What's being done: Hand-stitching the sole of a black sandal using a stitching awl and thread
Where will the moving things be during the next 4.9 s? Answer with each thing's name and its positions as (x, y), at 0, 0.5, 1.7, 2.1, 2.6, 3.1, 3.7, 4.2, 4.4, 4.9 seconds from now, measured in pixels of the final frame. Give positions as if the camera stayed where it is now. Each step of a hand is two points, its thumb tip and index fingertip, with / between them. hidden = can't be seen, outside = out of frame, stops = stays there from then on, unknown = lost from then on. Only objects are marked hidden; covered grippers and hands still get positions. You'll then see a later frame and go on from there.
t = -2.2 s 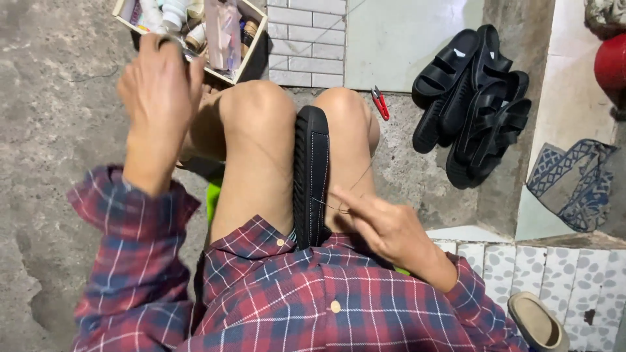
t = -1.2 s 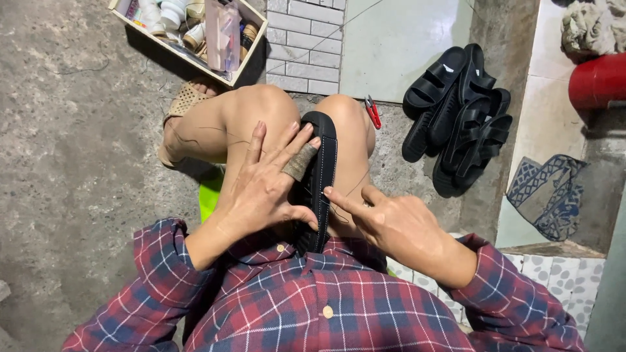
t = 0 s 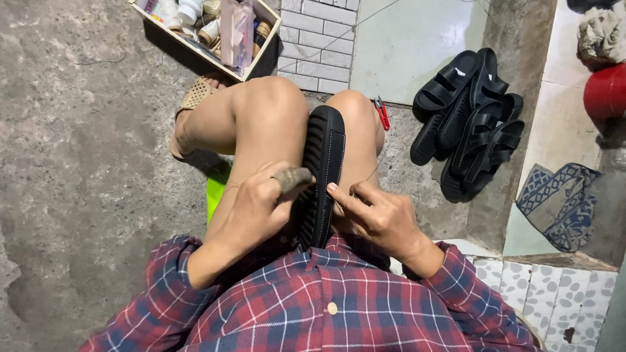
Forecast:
wooden-handled stitching awl: (338, 203) (347, 197) (353, 210) (539, 204) (354, 212) (359, 186) (355, 197) hidden hidden hidden
thin dark stitching thread: (307, 188) (318, 189) (333, 203) (398, 186) (327, 196) (326, 178) (282, 143) (300, 162) (307, 169) (324, 185)
left hand: (306, 192)/(304, 189) (311, 190)/(302, 185) (306, 225)/(291, 222) (302, 212)/(286, 187) (305, 145)/(316, 163) (360, 27)/(348, 63) (249, 40)/(252, 72) (309, 199)/(311, 132) (322, 220)/(328, 126) (321, 217)/(324, 134)
right hand: (343, 208)/(329, 193) (372, 214)/(345, 193) (358, 216)/(348, 210) (528, 198)/(529, 191) (336, 213)/(339, 213) (331, 197)/(333, 198) (330, 207)/(331, 203) (381, 206)/(368, 175) (361, 212)/(341, 188) (362, 204)/(333, 178)

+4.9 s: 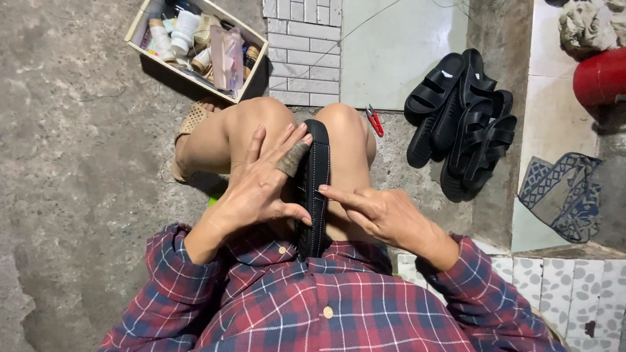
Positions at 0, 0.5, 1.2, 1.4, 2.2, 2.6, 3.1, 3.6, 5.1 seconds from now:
wooden-handled stitching awl: hidden hidden (327, 203) (327, 206) (327, 204) (328, 205) (332, 197) (363, 218) (604, 246)
thin dark stitching thread: (319, 197) (319, 197) (305, 195) (301, 201) (296, 208) (303, 196) (308, 197) (335, 200) (344, 203)
left hand: (312, 226)/(308, 148) (319, 222)/(314, 136) (288, 212)/(278, 207) (277, 229)/(267, 231) (234, 236)/(236, 226) (290, 194)/(296, 189) (298, 194)/(293, 186) (305, 196)/(304, 175) (284, 220)/(259, 221)
right hand: (350, 211)/(320, 188) (353, 207)/(322, 191) (333, 204)/(321, 195) (333, 205)/(317, 193) (331, 205)/(317, 191) (330, 207)/(316, 190) (348, 211)/(325, 193) (368, 223)/(345, 210) (602, 250)/(605, 242)

